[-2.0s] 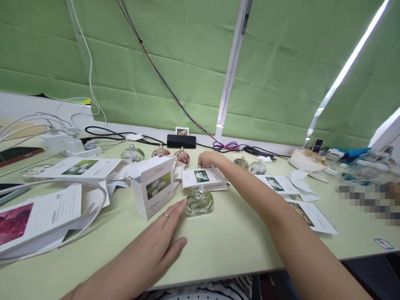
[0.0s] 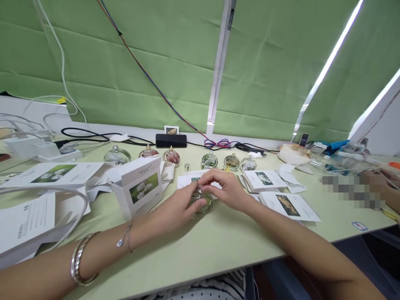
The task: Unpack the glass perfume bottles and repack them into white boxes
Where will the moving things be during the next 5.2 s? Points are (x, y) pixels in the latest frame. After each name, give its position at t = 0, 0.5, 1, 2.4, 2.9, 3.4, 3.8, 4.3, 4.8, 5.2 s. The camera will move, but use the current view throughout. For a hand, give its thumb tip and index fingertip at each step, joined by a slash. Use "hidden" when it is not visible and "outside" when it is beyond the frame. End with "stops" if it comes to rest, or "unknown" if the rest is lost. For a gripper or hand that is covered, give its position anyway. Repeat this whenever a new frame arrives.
left hand: (205, 199)/(207, 187) (204, 199)/(206, 185) (203, 200)/(207, 188) (204, 202)/(205, 195) (204, 202)/(204, 196) (204, 202)/(206, 195) (204, 202)/(205, 196) (204, 202)/(207, 190) (204, 201)/(201, 202) (202, 202)/(197, 204)
right hand: (202, 188)/(200, 187) (203, 188)/(198, 189) (204, 188)/(197, 190) (201, 189)/(198, 190) (202, 188)/(198, 190) (203, 189)/(202, 192) (202, 189)/(202, 192) (205, 190)/(201, 192) (204, 180)/(200, 177) (185, 169)/(188, 164)

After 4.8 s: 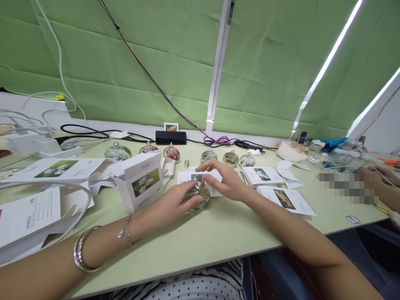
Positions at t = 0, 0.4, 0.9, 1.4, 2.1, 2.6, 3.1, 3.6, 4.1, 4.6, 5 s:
clear glass perfume bottle: (198, 197) (197, 198) (196, 199) (196, 198) (199, 197) (200, 198) (203, 198) (234, 170) (213, 190) hidden hidden
silver perfume cap: (187, 164) (190, 162) (195, 159) (198, 185) (200, 185) (202, 187) (204, 187) (273, 160) (221, 179) (208, 198) (205, 194)
white box with light green flower picture: (143, 183) (143, 183) (143, 183) (143, 183) (143, 183) (143, 183) (169, 198) (197, 213) (204, 214) (203, 215) (201, 210)
left hand: (203, 195)/(200, 196) (202, 196)/(196, 198) (202, 195)/(197, 198) (201, 196)/(201, 184) (201, 206)/(203, 178) (200, 201)/(201, 173) unknown
right hand: (204, 175)/(199, 172) (185, 165)/(188, 160) (197, 156)/(195, 153) (202, 205)/(192, 178) (203, 208)/(196, 176) (204, 209)/(197, 181) (204, 201)/(201, 179) (242, 181)/(280, 150) (215, 201)/(220, 168) (215, 196)/(205, 198) (226, 194)/(216, 188)

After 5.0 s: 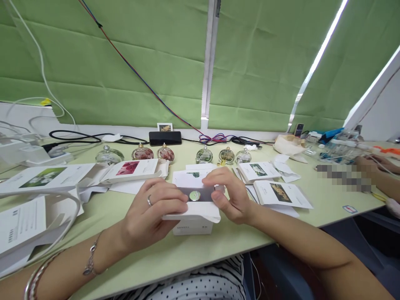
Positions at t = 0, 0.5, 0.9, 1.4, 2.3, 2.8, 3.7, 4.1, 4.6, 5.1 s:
left hand: (177, 205)/(185, 209) (174, 208)/(177, 211) (173, 209)/(180, 221) (174, 212)/(180, 223) (171, 207)/(178, 219) (172, 207)/(179, 219) (172, 201)/(163, 196) (176, 205)/(171, 209) (176, 222)/(176, 230) (183, 209)/(189, 186)
right hand: (215, 195)/(204, 189) (212, 185)/(211, 167) (219, 183)/(212, 169) (233, 178)/(223, 170) (216, 194)/(205, 188) (216, 191)/(208, 185) (219, 185)/(206, 195) (226, 203)/(208, 198) (207, 180)/(207, 172) (205, 237)/(184, 192)

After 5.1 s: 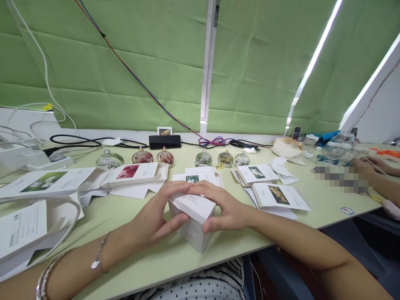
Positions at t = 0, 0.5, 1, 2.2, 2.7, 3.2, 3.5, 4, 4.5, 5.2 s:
white box with light green flower picture: (194, 220) (186, 213) (186, 211) (186, 209) (185, 210) (185, 210) (185, 210) (185, 210) (186, 210) (195, 162)
left hand: (183, 211)/(189, 189) (167, 200)/(175, 193) (167, 198)/(168, 200) (169, 194)/(168, 197) (167, 201)/(174, 197) (168, 202)/(175, 200) (168, 202)/(176, 202) (169, 202)/(176, 204) (170, 201)/(177, 208) (174, 195)/(174, 183)
right hand: (204, 238)/(183, 194) (206, 195)/(201, 193) (207, 193)/(202, 193) (205, 200)/(199, 196) (202, 204)/(197, 200) (202, 203)/(191, 201) (202, 204)/(193, 201) (196, 214)/(191, 199) (194, 218)/(188, 194) (200, 165)/(197, 146)

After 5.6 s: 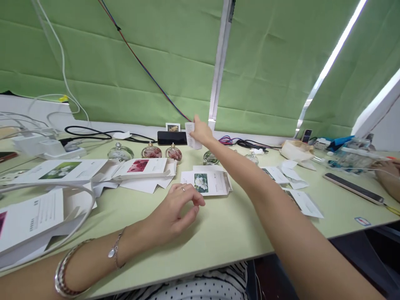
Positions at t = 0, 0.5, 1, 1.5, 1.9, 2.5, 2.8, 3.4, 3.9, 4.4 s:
white box with light green flower picture: (194, 136) (192, 151) stops
white box with dark green flower picture: (204, 183) (204, 183) (204, 183) (204, 183) (202, 201) (200, 196) stops
left hand: (194, 204)/(201, 208) (194, 203)/(200, 206) (192, 201)/(199, 202) (192, 199)/(199, 194) (200, 215)/(199, 185) (201, 207)/(193, 180) stops
right hand: (193, 133)/(193, 122) (183, 147)/(191, 137) (207, 211)/(197, 187) (207, 200)/(201, 170) (217, 222)/(199, 183) (214, 177)/(209, 179) (219, 185)/(212, 177) (223, 195)/(208, 182) (217, 206)/(207, 182) (228, 217)/(211, 178)

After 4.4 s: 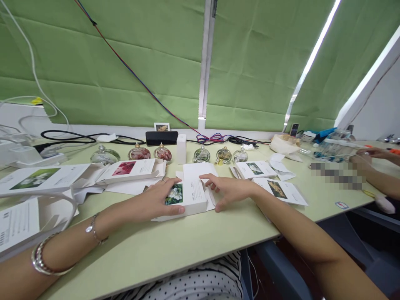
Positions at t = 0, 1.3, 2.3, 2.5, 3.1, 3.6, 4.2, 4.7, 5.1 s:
white box with dark green flower picture: (185, 196) (185, 197) (185, 200) (191, 205) (224, 140) (210, 159) (217, 164) stops
white cardboard insert: (197, 170) (197, 170) (197, 170) (197, 170) (197, 170) (189, 188) (185, 189) (185, 187) (187, 185)
left hand: (186, 207)/(180, 180) (185, 207)/(180, 180) (182, 215)/(185, 181) (184, 220)/(196, 183) (180, 203)/(182, 187) (180, 202)/(179, 197) (181, 203)/(181, 198) (183, 206)/(183, 206) (182, 200)/(182, 188)
right hand: (217, 214)/(200, 177) (208, 209)/(200, 184) (202, 208)/(192, 183) (201, 200)/(192, 187) (229, 152)/(234, 147) (218, 171)/(220, 155) (216, 165)/(228, 142) (195, 199)/(190, 183) (196, 204)/(189, 192)

